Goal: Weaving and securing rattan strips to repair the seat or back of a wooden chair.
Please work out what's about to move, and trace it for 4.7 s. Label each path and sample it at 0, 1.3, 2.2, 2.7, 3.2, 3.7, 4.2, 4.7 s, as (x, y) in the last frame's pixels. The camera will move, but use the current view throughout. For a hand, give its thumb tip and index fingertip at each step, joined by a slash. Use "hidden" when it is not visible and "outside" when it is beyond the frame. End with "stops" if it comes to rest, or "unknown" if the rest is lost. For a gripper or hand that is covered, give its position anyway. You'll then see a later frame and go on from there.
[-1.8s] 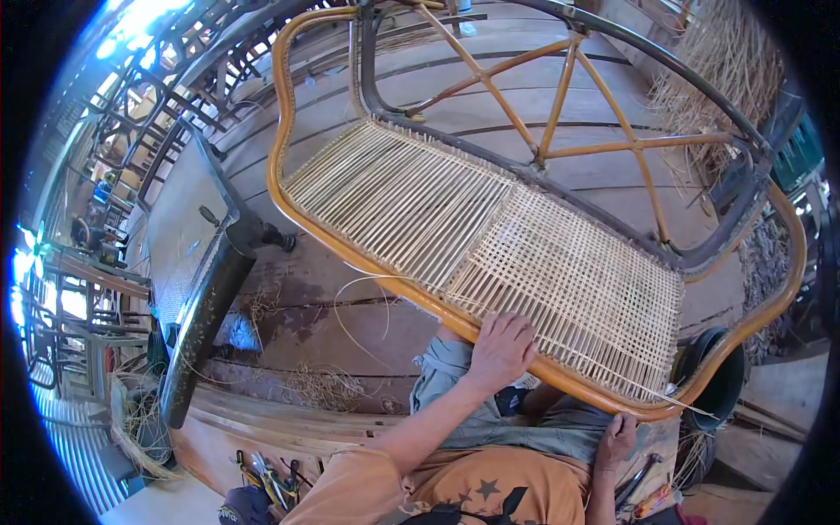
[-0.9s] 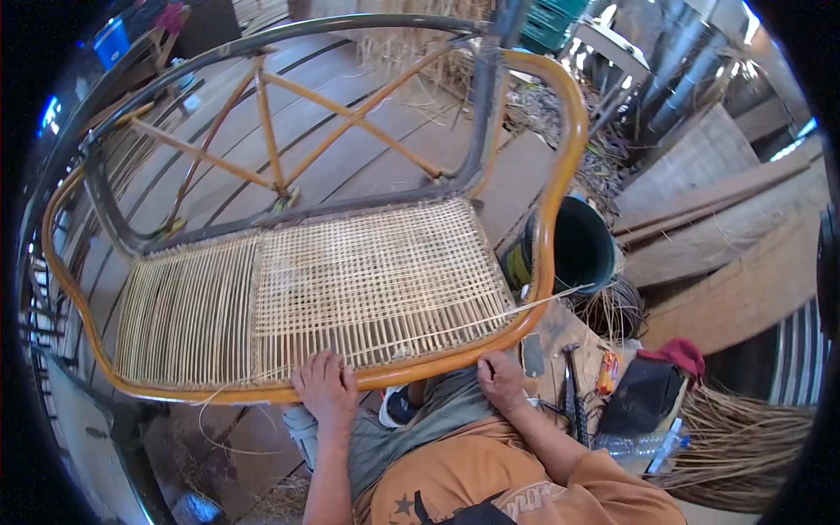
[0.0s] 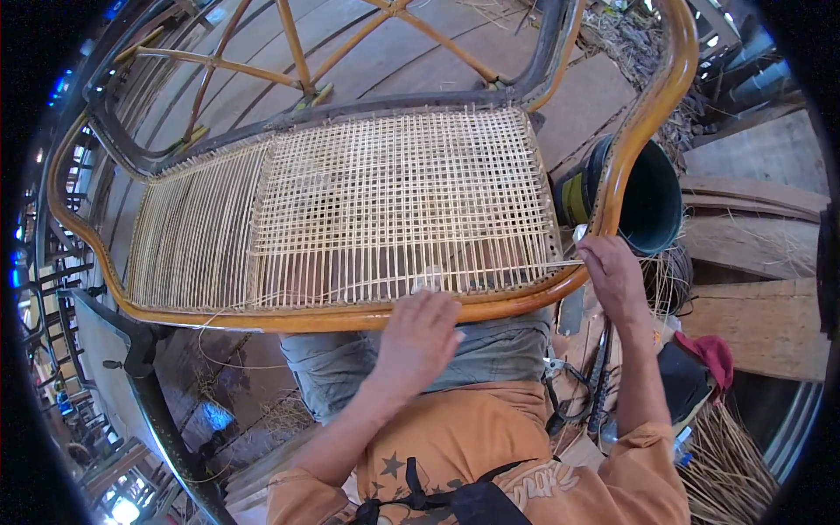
long thin rattan strip: (400, 278) (357, 292) (378, 285) (381, 284) (381, 283) (375, 285) (394, 280) (410, 260)
left hand: (454, 337)/(452, 308) (259, 284)/(258, 287) (235, 304)/(230, 304) (240, 300)/(229, 303) (229, 300)/(221, 295) (362, 352)/(359, 342) (371, 327)/(381, 326) (380, 319)/(389, 317)
right hand: (588, 251)/(588, 244) (587, 258)/(590, 255) (572, 262)/(584, 261) (584, 256)/(578, 248) (595, 262)/(600, 257) (649, 242)/(656, 230) (641, 259)/(642, 248) (613, 293)/(612, 287)

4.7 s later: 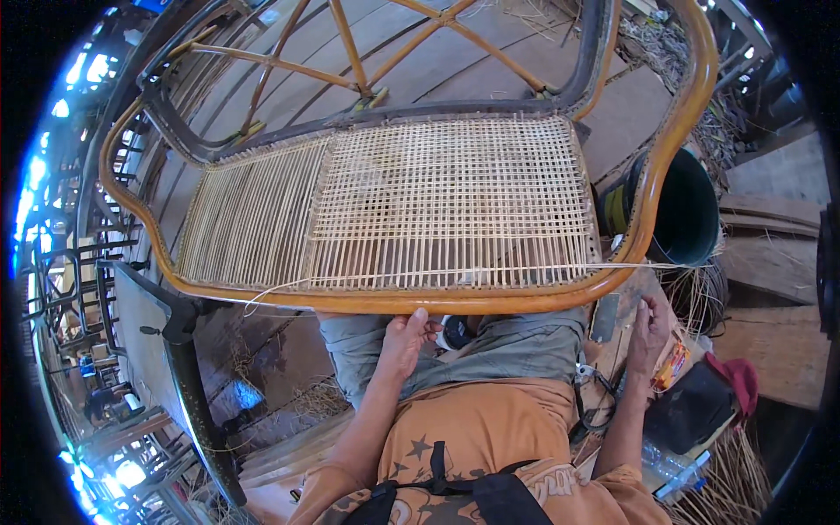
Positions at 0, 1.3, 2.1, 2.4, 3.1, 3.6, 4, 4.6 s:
left hand: (421, 308)/(429, 308) (418, 302)/(428, 292) (414, 298)/(433, 295) (454, 296)/(465, 303) (472, 299)/(470, 301) (474, 279)/(476, 281) stops
right hand: (644, 303)/(643, 297) (565, 346)/(567, 340) (665, 352)/(675, 351) unknown

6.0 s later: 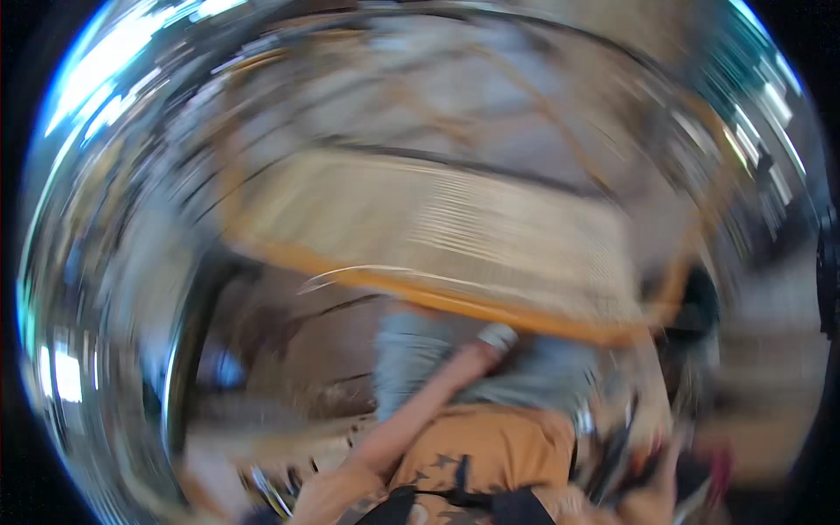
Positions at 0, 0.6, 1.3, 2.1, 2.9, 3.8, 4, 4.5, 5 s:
small brown stick: hidden hidden hidden hidden hidden (611, 378) (600, 399) (661, 416) (665, 420)
left hand: (492, 358)/(493, 356) (476, 355)/(474, 354) (509, 349)/(505, 348) (517, 355)/(513, 350) (518, 347)/(514, 345) (501, 368)/(497, 366) (496, 369)/(493, 366) (489, 366)/(487, 363) (519, 370)/(518, 367)

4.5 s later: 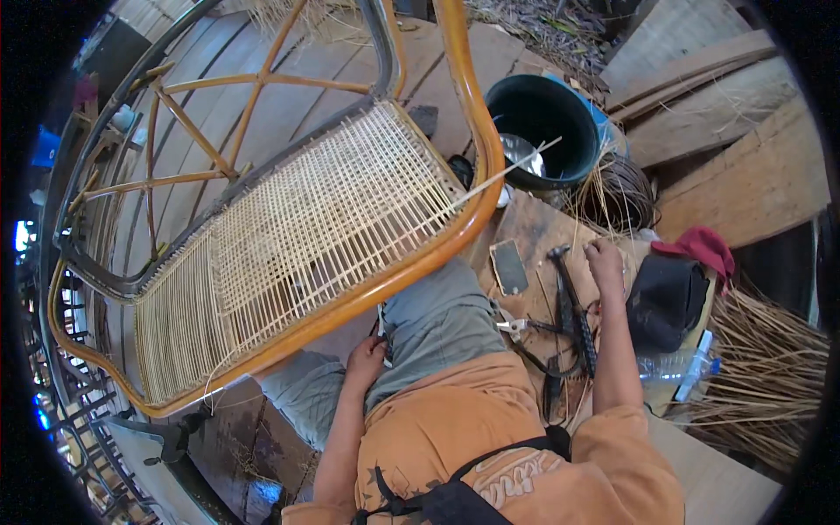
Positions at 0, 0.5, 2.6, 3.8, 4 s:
left hand: (385, 346)/(384, 342) (395, 342)/(396, 336) (306, 400)/(314, 391) (321, 377)/(301, 370) (308, 398)/(288, 391)
right hand: (587, 245)/(588, 246) (593, 261)/(595, 265) (303, 381)/(305, 372) unknown

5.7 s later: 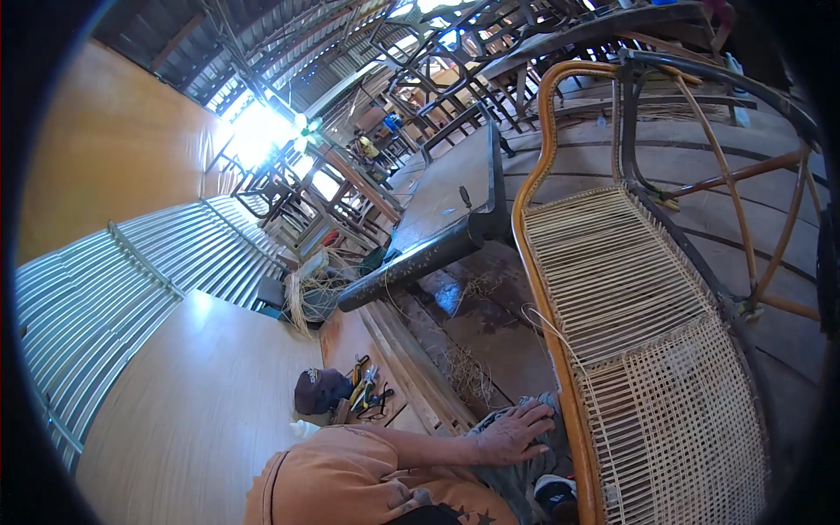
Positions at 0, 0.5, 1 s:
left hand: (542, 448)/(551, 425) (545, 453)/(555, 430) outside

